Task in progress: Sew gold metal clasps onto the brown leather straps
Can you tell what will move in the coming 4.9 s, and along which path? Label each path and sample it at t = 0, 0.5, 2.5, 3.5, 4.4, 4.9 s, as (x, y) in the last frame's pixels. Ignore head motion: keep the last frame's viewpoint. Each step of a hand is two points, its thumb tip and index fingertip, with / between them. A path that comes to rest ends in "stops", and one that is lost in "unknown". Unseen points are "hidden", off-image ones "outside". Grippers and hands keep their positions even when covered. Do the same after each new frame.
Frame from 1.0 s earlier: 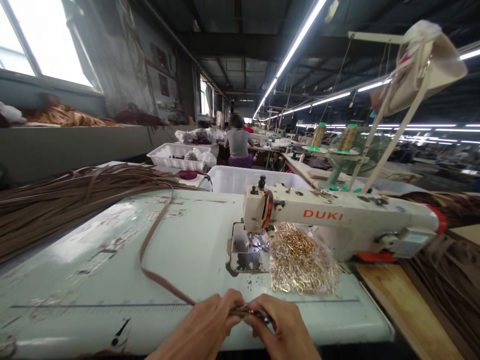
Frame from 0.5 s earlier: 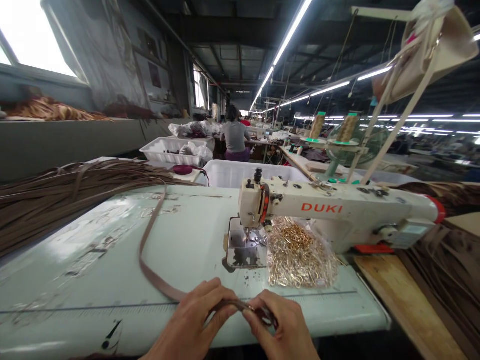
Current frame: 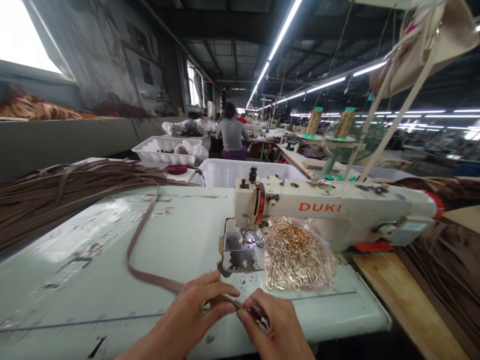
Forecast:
brown leather strap: (135, 271) (133, 249) (162, 223) (160, 220) (131, 236) (128, 245)
gold metal clasp: (261, 319) (249, 254) hidden (245, 248) (249, 242) (251, 237)
left hand: (234, 303)/(239, 302) (237, 256)/(239, 258) unknown
right hand: (242, 315)/(249, 322) (250, 260)/(250, 260) (257, 252)/(247, 250) (261, 242)/(254, 240) (261, 247)/(252, 246) (253, 238)/(254, 241)

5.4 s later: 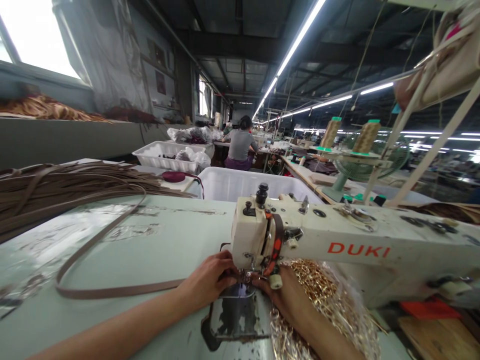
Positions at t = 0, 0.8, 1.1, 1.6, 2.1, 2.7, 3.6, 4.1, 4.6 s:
brown leather strap: (64, 292) (115, 313) (66, 337) (78, 319) (79, 321) (85, 315) (83, 317) (123, 350) (166, 322)
left hand: (231, 280)/(238, 279) (233, 331)/(241, 349) (229, 344)/(239, 291) (233, 281)/(230, 292) (234, 285)/(236, 289) (232, 294)/(237, 290) (241, 297)/(244, 298) outside outside
right hand: (259, 279)/(261, 290) (253, 280)/(251, 274) (259, 291)/(255, 285) (252, 289)/(248, 279) (250, 287)/(243, 269) (256, 295)/(262, 286) (259, 297)/(248, 295) (243, 299)/(247, 291) (245, 298)/(251, 299)

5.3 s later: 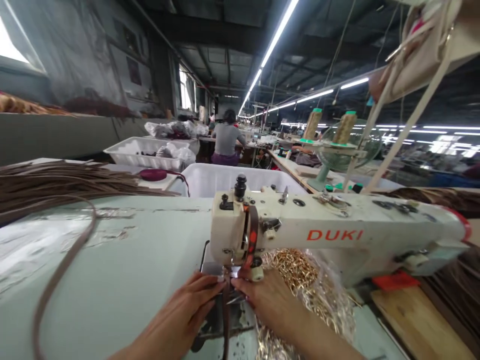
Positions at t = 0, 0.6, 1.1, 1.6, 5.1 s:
brown leather strap: (43, 305) (50, 299) (50, 297) (55, 285) (229, 312)
left hand: (214, 298)/(232, 285) (213, 302)/(226, 285) (219, 301)/(237, 288) (217, 305)/(234, 288) (220, 351)/(234, 312)
right hand: (245, 290)/(233, 287) (246, 291)/(234, 286) (248, 292)/(231, 280) (245, 293)/(234, 288) (264, 280)/(255, 272)

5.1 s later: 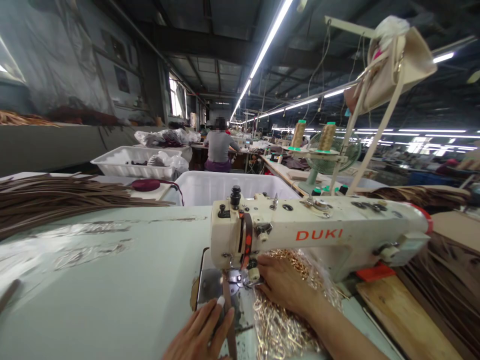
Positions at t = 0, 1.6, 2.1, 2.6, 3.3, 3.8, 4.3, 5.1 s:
brown leather strap: (229, 315) hidden hidden hidden (230, 322) (229, 324) (227, 323) (225, 281)
right hand: (261, 281)/(252, 275) (257, 274)/(263, 278) (261, 274)/(265, 279) (263, 272)/(267, 279) stops

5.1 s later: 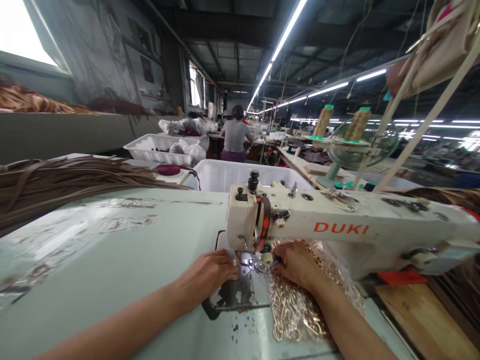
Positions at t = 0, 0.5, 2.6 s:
brown leather strap: (238, 262) (233, 253) (203, 233)
left hand: (240, 275)/(242, 280) (238, 263)/(244, 257) (212, 316)/(238, 271)

